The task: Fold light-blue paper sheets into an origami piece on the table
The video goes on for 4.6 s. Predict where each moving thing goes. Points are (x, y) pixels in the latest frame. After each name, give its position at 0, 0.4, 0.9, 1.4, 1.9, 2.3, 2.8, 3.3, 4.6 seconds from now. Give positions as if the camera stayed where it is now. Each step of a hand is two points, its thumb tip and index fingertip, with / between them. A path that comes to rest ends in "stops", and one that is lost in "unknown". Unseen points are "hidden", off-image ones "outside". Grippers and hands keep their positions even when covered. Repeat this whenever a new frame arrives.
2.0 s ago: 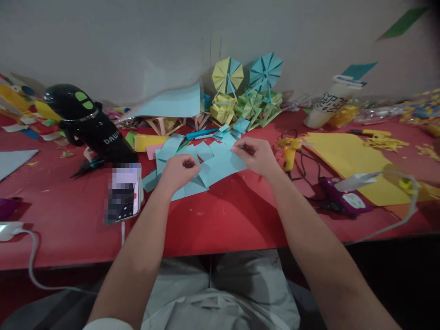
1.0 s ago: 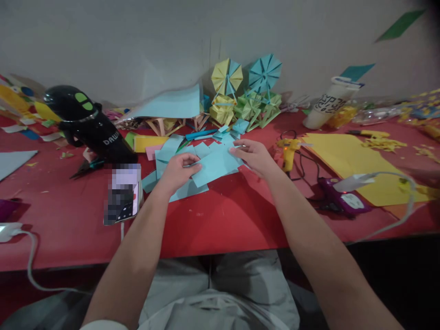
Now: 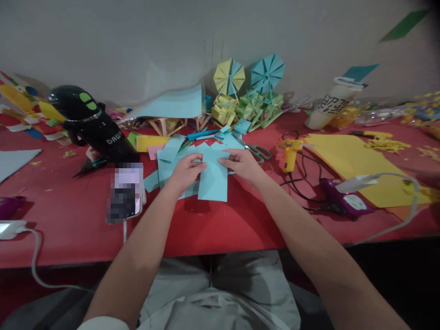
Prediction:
light-blue paper sheet: (214, 177) (210, 178) (206, 183) (210, 180) (211, 180) (211, 180) (213, 182) (216, 182) (210, 183)
left hand: (210, 165)/(206, 160) (205, 154)/(207, 158) (210, 168)/(211, 161) (207, 172)/(211, 158) (213, 169)/(209, 164) (212, 169)/(209, 166) (213, 173)/(209, 170) (218, 173)/(212, 171) (210, 165)/(206, 169)
right hand: (216, 161)/(214, 155) (223, 166)/(207, 161) (219, 180)/(208, 166) (216, 170)/(217, 166) (214, 171)/(218, 165) (214, 172)/(218, 164) (215, 168)/(220, 170) (213, 161)/(219, 169) (214, 170)/(220, 173)

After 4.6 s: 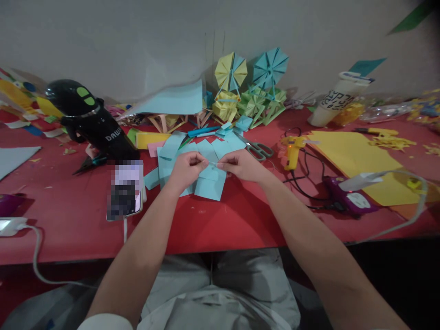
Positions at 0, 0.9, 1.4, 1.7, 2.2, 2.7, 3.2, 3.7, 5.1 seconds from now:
light-blue paper sheet: (211, 181) (213, 170) (211, 167) (216, 162) (213, 166) (214, 167) (213, 170) (210, 172) (213, 157)
left hand: (211, 162)/(206, 166) (212, 166)/(210, 164) (203, 160)/(206, 157) (211, 160)/(207, 155) (212, 163)/(203, 164) (212, 158)/(207, 161) (216, 160)/(208, 165) (213, 160)/(207, 165) (212, 162)/(203, 151)
right hand: (215, 168)/(221, 171) (216, 170)/(219, 165) (219, 167)/(217, 164) (218, 166)/(219, 163) (216, 157)/(215, 161) (215, 159)/(216, 159) (213, 159)/(217, 165) (212, 163)/(216, 168) (217, 154)/(221, 161)

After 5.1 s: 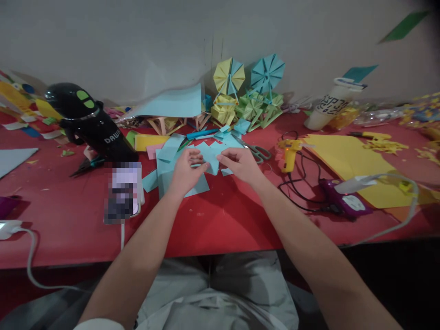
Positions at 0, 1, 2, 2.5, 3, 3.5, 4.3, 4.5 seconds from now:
light-blue paper sheet: (212, 159) (210, 163) (217, 171) (216, 171) (211, 173) stops
left hand: (211, 164)/(202, 153) (210, 166)/(205, 152) (211, 173)/(215, 162) (208, 173)/(213, 160) (206, 167)/(209, 162) (208, 160)/(209, 163) (207, 155)/(206, 161) (206, 155)/(205, 159)
right hand: (215, 156)/(220, 164) (217, 157)/(218, 151) (223, 154)/(226, 150) (224, 152)/(228, 155) (217, 158)/(225, 160) (211, 162)/(215, 168) (210, 165)/(217, 170) (209, 166)/(215, 170)

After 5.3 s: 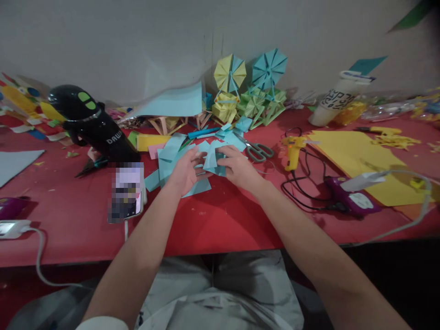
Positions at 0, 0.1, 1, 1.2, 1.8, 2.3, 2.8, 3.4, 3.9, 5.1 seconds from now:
light-blue paper sheet: (213, 161) (214, 162) (213, 156) (215, 158) (215, 167) (216, 167) (214, 168) (211, 168) (205, 153) (205, 153)
left hand: (200, 148)/(208, 154) (203, 147)/(208, 158) (208, 162)/(204, 160) (212, 167)/(208, 165) (216, 162)/(213, 165) (217, 166)/(211, 157) (213, 163)/(209, 163) (208, 155)/(203, 157) (199, 150)/(193, 153) (200, 150)/(192, 154)
right hand: (222, 165)/(213, 172) (224, 167)/(216, 176) (212, 162)/(214, 154) (218, 159)/(220, 152) (216, 161)/(215, 162) (217, 161)/(212, 160) (216, 162)/(213, 163) (212, 162)/(205, 163) (215, 153)/(213, 153) (214, 155)/(217, 164)

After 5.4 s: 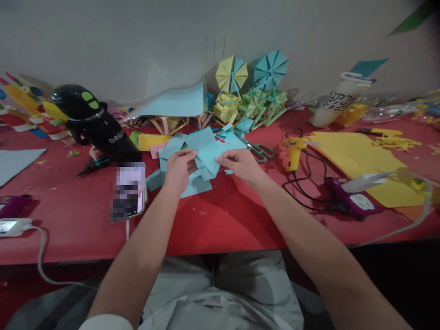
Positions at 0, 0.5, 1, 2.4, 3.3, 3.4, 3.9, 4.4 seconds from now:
light-blue paper sheet: (205, 153) (205, 158) (212, 161) (211, 167) (206, 172) (207, 171) (214, 182) (216, 178)
left hand: (198, 150)/(191, 153) (209, 160)/(194, 160) (207, 160)/(201, 161) (212, 163)/(209, 163) (204, 151)/(205, 156) (205, 151)/(207, 157) (218, 173)/(214, 164) (213, 167)/(217, 162)
right hand: (214, 158)/(222, 168) (213, 160)/(221, 170) (220, 164)/(227, 169) (219, 159)/(221, 152) (220, 167)/(206, 161) (218, 166)/(207, 162) (213, 167)/(218, 170) (217, 161)/(222, 166)

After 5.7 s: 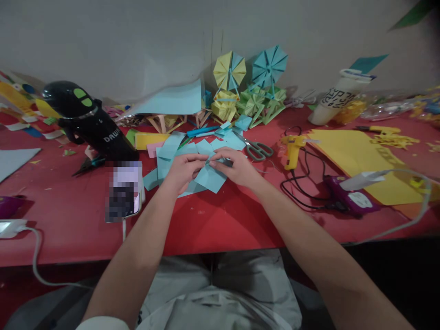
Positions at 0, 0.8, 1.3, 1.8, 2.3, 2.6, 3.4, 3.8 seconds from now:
right hand: (210, 164)/(209, 164) (211, 167)/(225, 167) (214, 160)/(218, 158) (215, 160)/(221, 163) (215, 157)/(221, 162) stops

